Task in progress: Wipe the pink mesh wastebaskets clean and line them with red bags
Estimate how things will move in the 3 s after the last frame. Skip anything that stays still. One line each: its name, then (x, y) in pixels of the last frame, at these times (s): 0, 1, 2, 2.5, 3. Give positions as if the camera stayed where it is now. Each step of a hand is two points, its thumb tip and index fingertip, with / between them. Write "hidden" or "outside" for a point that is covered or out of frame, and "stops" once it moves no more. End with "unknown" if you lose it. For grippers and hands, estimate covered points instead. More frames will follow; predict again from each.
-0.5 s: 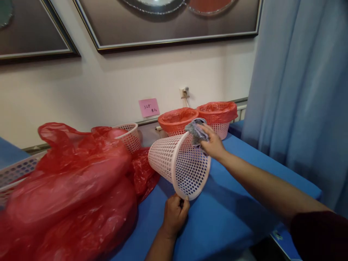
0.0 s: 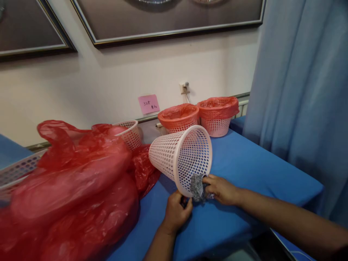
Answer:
gray cleaning cloth: (198, 188) hidden (182, 185) (211, 150) (209, 199)
left hand: (189, 199)/(189, 200) (186, 194)/(186, 199) (184, 195)/(184, 195) (187, 191)/(187, 193) (180, 186)/(182, 187)

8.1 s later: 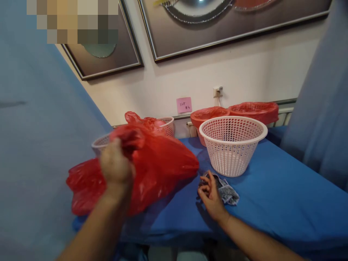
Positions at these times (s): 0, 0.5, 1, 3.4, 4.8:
red plastic bag: (158, 163) (176, 196) (183, 194) (178, 190) (166, 165)
left hand: (134, 144)/(144, 141) (210, 201)/(219, 216) (196, 190)/(200, 177) (182, 211)/(185, 214) (131, 158)/(126, 161)
right hand: (200, 187)/(208, 171) (203, 185)/(204, 173) (201, 189)/(201, 187) (212, 176)/(208, 178) (207, 161)/(209, 172)

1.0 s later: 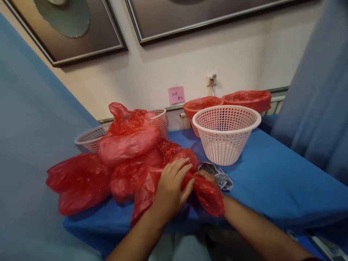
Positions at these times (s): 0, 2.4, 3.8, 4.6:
red plastic bag: (177, 188) (172, 184) (156, 161) (149, 170)
left hand: (190, 183)/(193, 170) (175, 206)/(179, 208) (113, 156)/(108, 160) (153, 136)/(155, 136)
right hand: (195, 182)/(195, 179) (205, 168)/(201, 170) (200, 154)/(202, 165) (188, 149)/(191, 160)

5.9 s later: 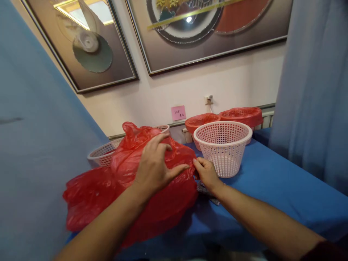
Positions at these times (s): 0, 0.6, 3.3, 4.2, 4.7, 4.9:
red plastic bag: (162, 190) (173, 171) (191, 51) (218, 121) (220, 115) (219, 122)
left hand: (180, 156)/(171, 153) (171, 178)/(162, 154) (145, 41)/(151, 62) (213, 97)/(212, 105) (210, 112)/(210, 116) (210, 113)/(210, 118)
right hand: (193, 160)/(196, 170) (206, 148)/(205, 154) (245, 27)/(233, 37) (240, 121)/(239, 110) unknown

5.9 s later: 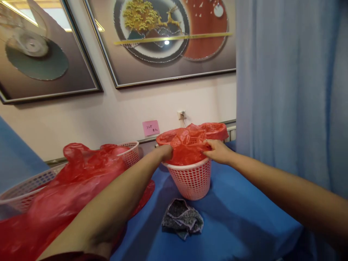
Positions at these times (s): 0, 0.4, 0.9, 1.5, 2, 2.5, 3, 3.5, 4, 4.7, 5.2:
red plastic bag: (188, 147) (190, 146) (191, 148) (189, 149) (188, 151) (193, 153) (193, 151) (192, 152) (191, 155) (188, 159) (189, 160)
right hand: (203, 151)/(203, 152) (204, 160)/(198, 159) (212, 161)/(211, 151) (203, 146)/(204, 150) (216, 154)/(214, 154) (219, 165)/(217, 166) (190, 170)/(184, 159) (204, 166)/(194, 168) (218, 165)/(213, 169) (208, 171)/(212, 170) (204, 178)/(206, 168)

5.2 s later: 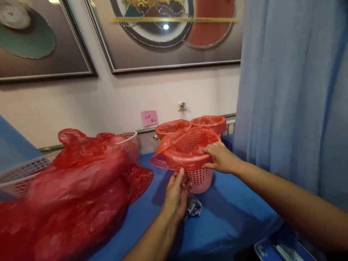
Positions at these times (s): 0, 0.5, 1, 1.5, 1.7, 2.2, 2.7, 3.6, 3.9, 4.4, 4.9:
red plastic bag: (188, 149) (188, 151) (192, 148) (197, 143) (196, 144) (196, 144) (192, 148) (192, 150) (191, 148) (191, 144) (189, 145)
left hand: (183, 168)/(182, 173) (157, 163)/(148, 156) (172, 160)/(174, 157) (187, 160)/(188, 161) (179, 157)/(181, 152) (183, 152)/(191, 153) (168, 149)/(168, 153) (160, 158)/(162, 152) (177, 163)/(180, 158) (184, 163)/(187, 158) unknown
right hand: (203, 166)/(205, 157) (207, 162)/(213, 157) (208, 163)/(215, 157) (197, 161)/(192, 154) (187, 161)/(188, 160) (186, 163)/(191, 159) (198, 162)/(205, 161) (200, 163)/(208, 161) (201, 162)/(207, 160) (186, 162)/(186, 159) (191, 158)/(192, 159)

